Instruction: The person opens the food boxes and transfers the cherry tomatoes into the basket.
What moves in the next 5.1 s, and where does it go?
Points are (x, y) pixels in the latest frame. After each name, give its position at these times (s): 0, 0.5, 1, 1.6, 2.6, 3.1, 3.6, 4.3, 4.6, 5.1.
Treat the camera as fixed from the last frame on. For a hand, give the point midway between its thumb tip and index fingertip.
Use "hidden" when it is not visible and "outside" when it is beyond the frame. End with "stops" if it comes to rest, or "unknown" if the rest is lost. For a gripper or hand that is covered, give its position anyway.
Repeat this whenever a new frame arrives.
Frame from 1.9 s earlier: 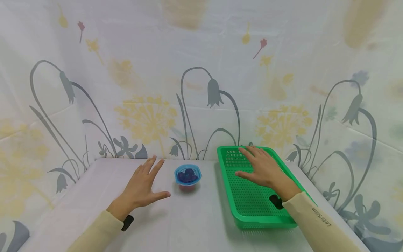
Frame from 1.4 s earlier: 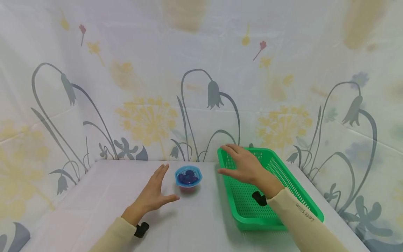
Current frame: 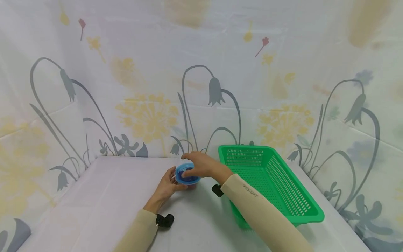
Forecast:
blue plastic lid: (187, 173) (185, 173) (182, 174) (181, 174) (182, 173) (184, 167) (187, 165) (193, 161) stops
right hand: (184, 166) (181, 172) (180, 177) (179, 178) (180, 175) (189, 168) (192, 167) (197, 156) (198, 155) (199, 152)

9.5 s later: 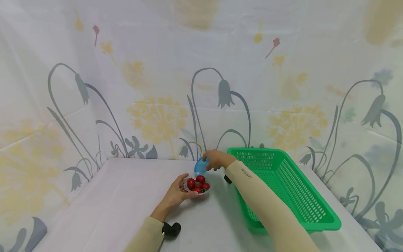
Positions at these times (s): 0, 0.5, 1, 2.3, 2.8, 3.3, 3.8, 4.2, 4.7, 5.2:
red cherry tomato: (191, 183) (191, 183) (191, 184) (191, 183) (192, 183) (191, 183) (192, 185) (192, 179) (191, 178) (198, 167)
right hand: (206, 165) (206, 169) (204, 166) (197, 170) (198, 179) (192, 182) (190, 183) (191, 183) (191, 181) (199, 168)

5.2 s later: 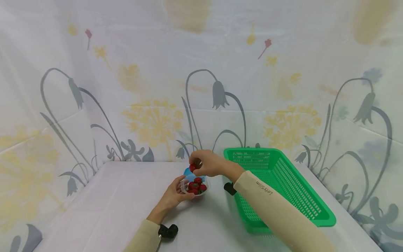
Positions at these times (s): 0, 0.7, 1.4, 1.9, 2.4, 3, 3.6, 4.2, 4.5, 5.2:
red cherry tomato: (193, 168) (233, 157) (238, 161) (238, 169) (241, 172) stops
right hand: (195, 169) (232, 157) (237, 162) (237, 170) (239, 172) (240, 164) (224, 157) (203, 168) (197, 174) (194, 186)

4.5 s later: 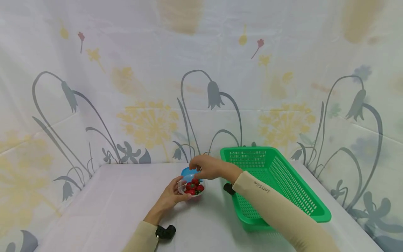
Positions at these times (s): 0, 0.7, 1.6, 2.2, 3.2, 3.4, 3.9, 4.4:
red cherry tomato: (190, 186) (189, 186) (189, 187) (189, 188) (188, 189) (188, 190) (188, 187) (192, 177)
right hand: (194, 174) (191, 186) (192, 192) (191, 194) (190, 195) (190, 194) (189, 189) (194, 179)

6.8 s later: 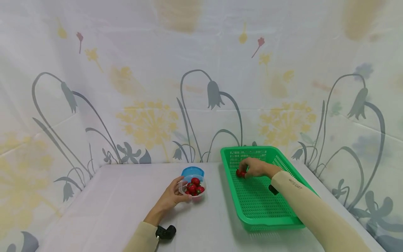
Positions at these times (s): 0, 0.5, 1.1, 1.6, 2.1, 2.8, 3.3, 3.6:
right hand: (244, 174) (243, 175) (242, 169) (230, 160) (212, 163) (195, 177) (191, 186) (190, 187)

